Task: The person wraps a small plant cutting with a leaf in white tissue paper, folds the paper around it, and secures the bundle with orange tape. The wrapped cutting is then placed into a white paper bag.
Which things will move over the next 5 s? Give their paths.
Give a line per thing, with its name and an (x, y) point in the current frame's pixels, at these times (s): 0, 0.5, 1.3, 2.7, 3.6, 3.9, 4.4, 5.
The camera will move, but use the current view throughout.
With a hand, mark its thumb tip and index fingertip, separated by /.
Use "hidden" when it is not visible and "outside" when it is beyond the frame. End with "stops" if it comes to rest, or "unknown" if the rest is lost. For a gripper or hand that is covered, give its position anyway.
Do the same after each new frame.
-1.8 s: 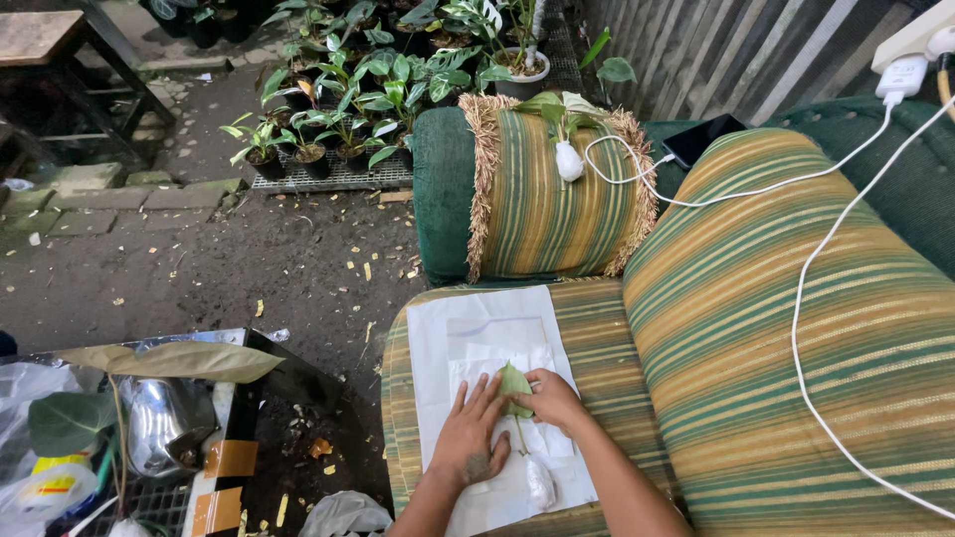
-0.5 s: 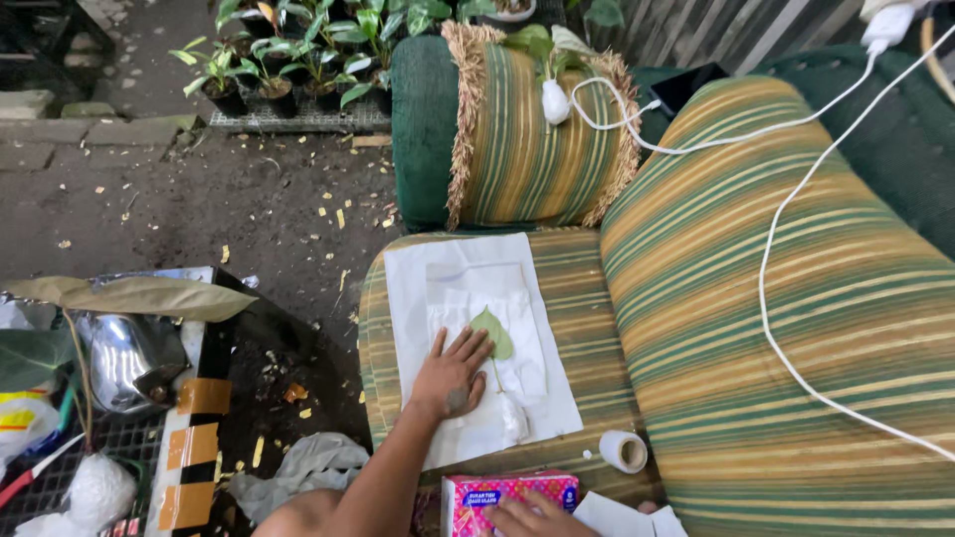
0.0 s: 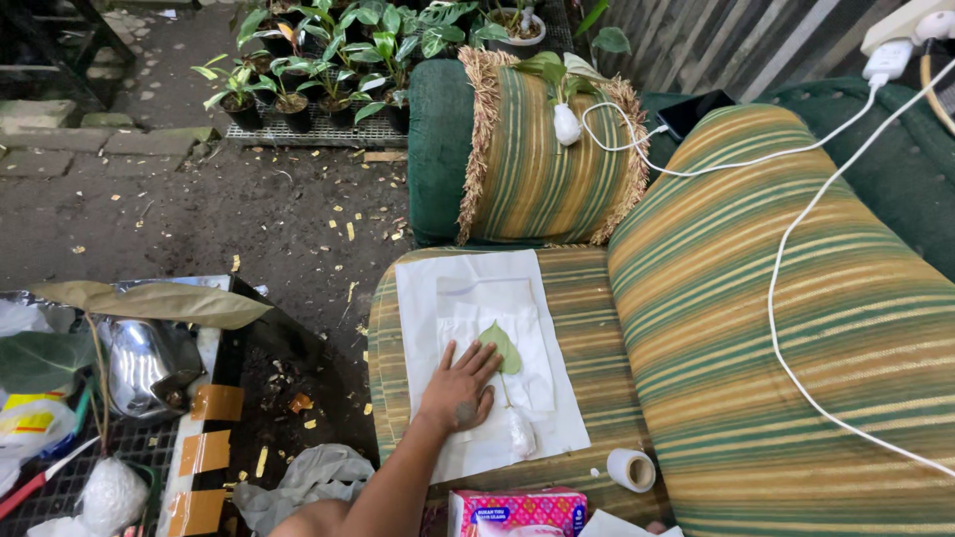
left hand: (488, 392)/(497, 355) (490, 388)/(499, 352) (478, 398)/(488, 367) (492, 385)/(496, 358) (490, 385)/(497, 365) (489, 389)/(496, 364) (492, 389)/(498, 363) (440, 344)/(426, 304)
right hand: outside/(503, 519) (541, 452)/(516, 448) (530, 329)/(528, 325) (530, 345)/(520, 328) (502, 386)/(478, 364) (504, 393)/(487, 369) (493, 363)/(487, 330) (492, 369)/(484, 336)

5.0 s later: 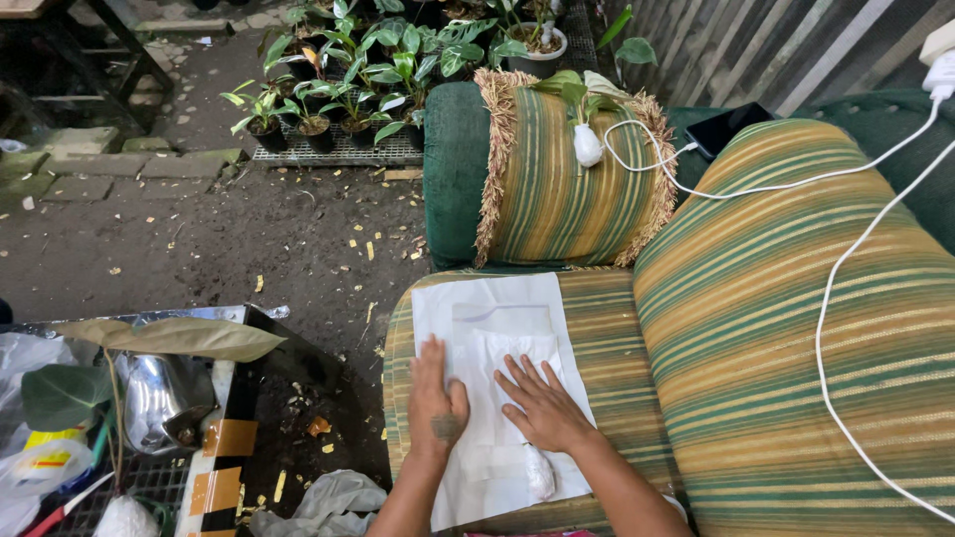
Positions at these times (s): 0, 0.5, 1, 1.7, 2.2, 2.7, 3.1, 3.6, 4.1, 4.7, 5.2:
clear plastic zip bag: (503, 321) (503, 321) (503, 321) (503, 321) (503, 321) (503, 321) (501, 326) (520, 344) stops
leaf cutting with wrapped root ball: (539, 471) (539, 471) (539, 471) (539, 471) (539, 471) (539, 471) (539, 471) (524, 486) (523, 486) (526, 485) hidden
left hand: (451, 382)/(436, 341) (519, 414)/(510, 372) (524, 420)/(524, 385) (529, 428)/(525, 387) (528, 429)/(525, 387) (527, 429)/(530, 392) (527, 429)/(529, 388) (525, 443)/(538, 404) (528, 445)/(538, 402) (532, 445)/(520, 406) (572, 471)/(538, 453)
right hand: (506, 408)/(498, 372) (519, 415)/(503, 378) (577, 389)/(582, 383) (551, 425)/(558, 430) (548, 404)/(552, 401) (537, 403)/(549, 383) (542, 393)/(545, 392) (570, 425)/(569, 368) (566, 400)/(541, 398) (560, 399)/(540, 404) (554, 396)/(541, 406)

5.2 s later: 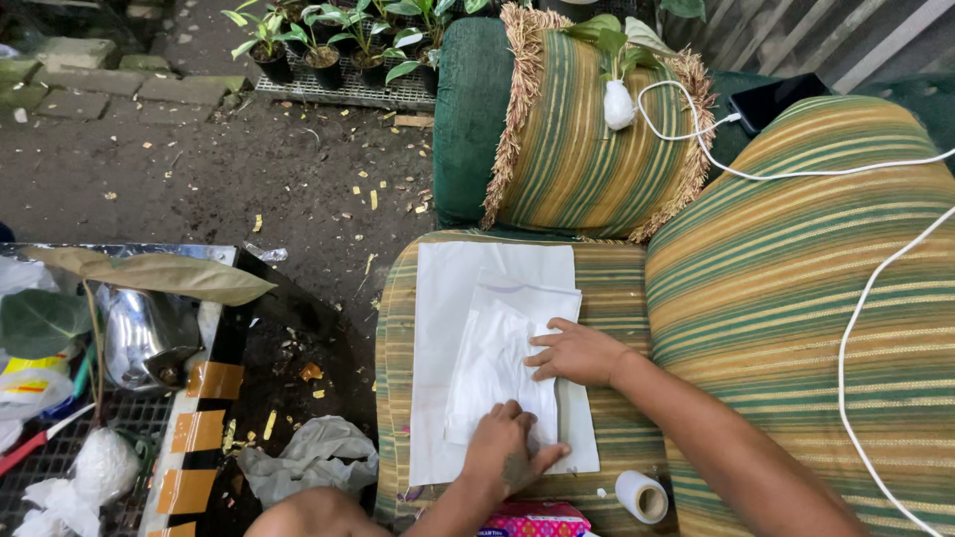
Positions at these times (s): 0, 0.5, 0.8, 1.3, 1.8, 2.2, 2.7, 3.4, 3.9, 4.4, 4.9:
white tissue sheet: (503, 367) (498, 370) (498, 373) (500, 370) (493, 377) (489, 379) (487, 378) (491, 379) (493, 378) (492, 388) (486, 382)
clear plastic zip bag: (524, 316) (523, 319) (525, 319) (531, 320) (550, 355) (550, 359) (549, 358) (554, 358) stops
left hand: (563, 450)/(530, 428) (563, 442)/(534, 417) (539, 434)/(530, 423) (519, 435)/(513, 404) (471, 434)/(480, 423) (485, 441)/(493, 407) (493, 427)/(496, 416) (494, 431)/(496, 420) (494, 430)/(497, 414) stops
right hand: (553, 372)/(539, 380) (552, 375)/(542, 384) (548, 376)/(544, 383) (549, 383)/(543, 380) (540, 420)/(535, 402) (530, 422)/(526, 408) (556, 428)/(537, 401) (601, 377)/(595, 372) (605, 374)/(595, 356) (551, 422)/(555, 397) (521, 416)/(515, 403)

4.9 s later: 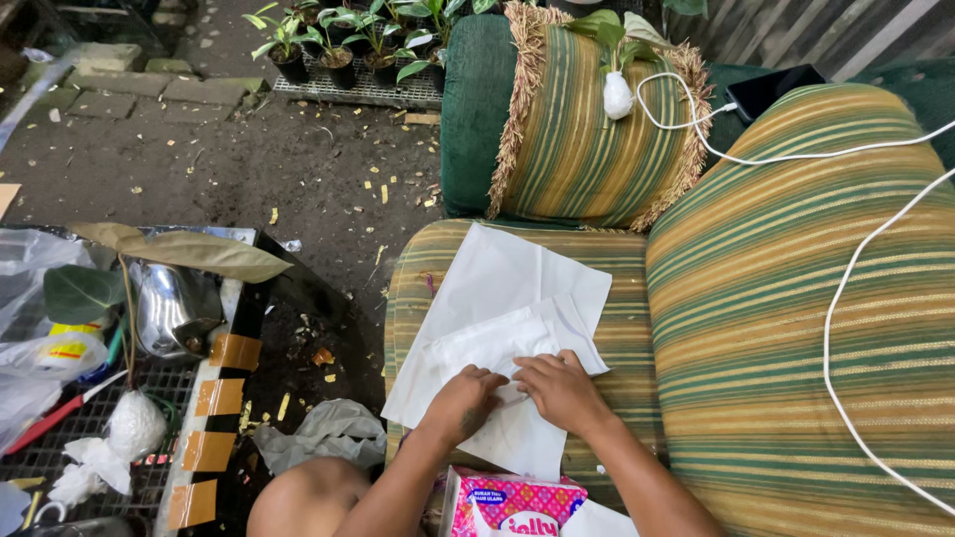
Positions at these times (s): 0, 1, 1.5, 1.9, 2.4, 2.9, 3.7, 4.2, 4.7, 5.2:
white tissue sheet: (489, 354) (491, 354) (498, 356) (501, 356) (504, 357) (504, 353) (507, 355) (510, 355) (514, 356) (521, 354)
left hand: (494, 402)/(506, 383) (479, 404)/(478, 386) (488, 421)/(510, 387) (485, 418)/(509, 385) (484, 416)/(511, 385) (488, 423)/(508, 392) (480, 374)/(462, 340) (480, 372)/(468, 340) (486, 359)/(474, 342) (488, 371)/(493, 343)
right hand: (522, 388)/(517, 376) (517, 380)/(519, 376) (543, 370)/(548, 340) (598, 363)/(597, 360) (604, 356)/(604, 356) (517, 412)/(507, 374) (516, 406)/(511, 369) stops

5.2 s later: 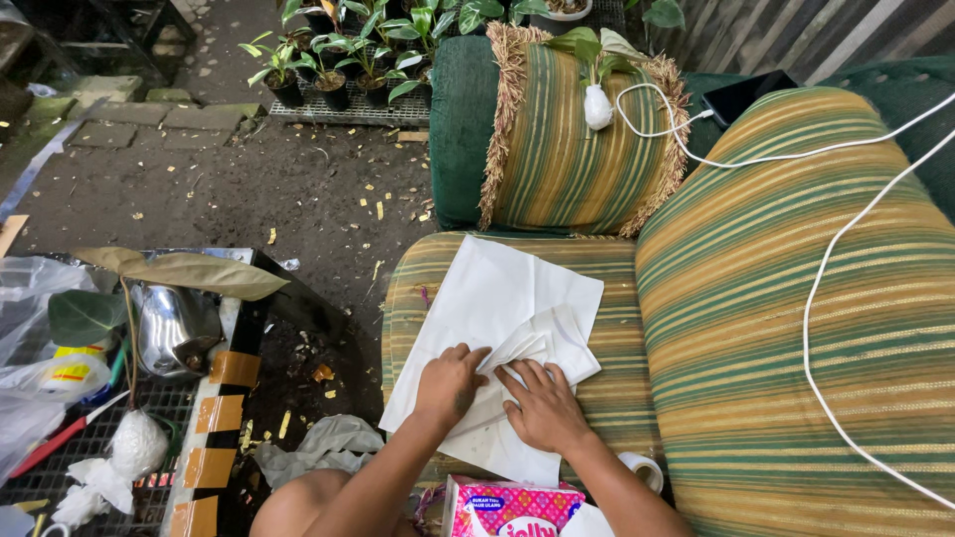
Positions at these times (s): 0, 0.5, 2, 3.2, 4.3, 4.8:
clear plastic zip bag: (555, 345) (556, 349) (537, 364) (551, 358) (543, 359) (538, 362)
left hand: (481, 378)/(485, 351) (472, 419)/(487, 390) (465, 421)/(491, 392) (500, 413)/(489, 394) (472, 408)/(490, 385) (461, 410)/(456, 390)
right hand: (507, 406)/(501, 369) (507, 407)/(506, 380) (572, 352)/(567, 347) (531, 406)/(524, 387) (547, 354)/(550, 357) (546, 356)/(550, 360)

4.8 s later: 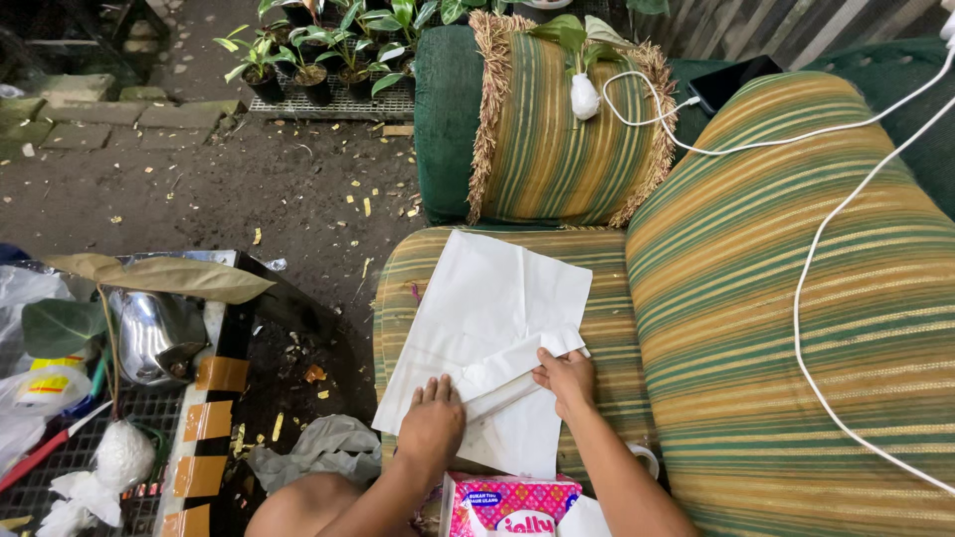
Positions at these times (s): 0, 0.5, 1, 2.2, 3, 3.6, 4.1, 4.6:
left hand: (456, 408)/(449, 388) (492, 399)/(509, 367) (495, 402)/(508, 373) (452, 438)/(467, 391) (423, 441)/(433, 394) (468, 406)/(473, 377) (461, 418)/(473, 411) (457, 417)/(470, 400)
right hand: (539, 350)/(544, 354) (543, 349)/(548, 353) (527, 355)/(529, 327) (525, 384)/(517, 352) (523, 387)/(515, 354) (524, 388)/(517, 355) (525, 388)/(509, 360) (533, 389)/(505, 372)

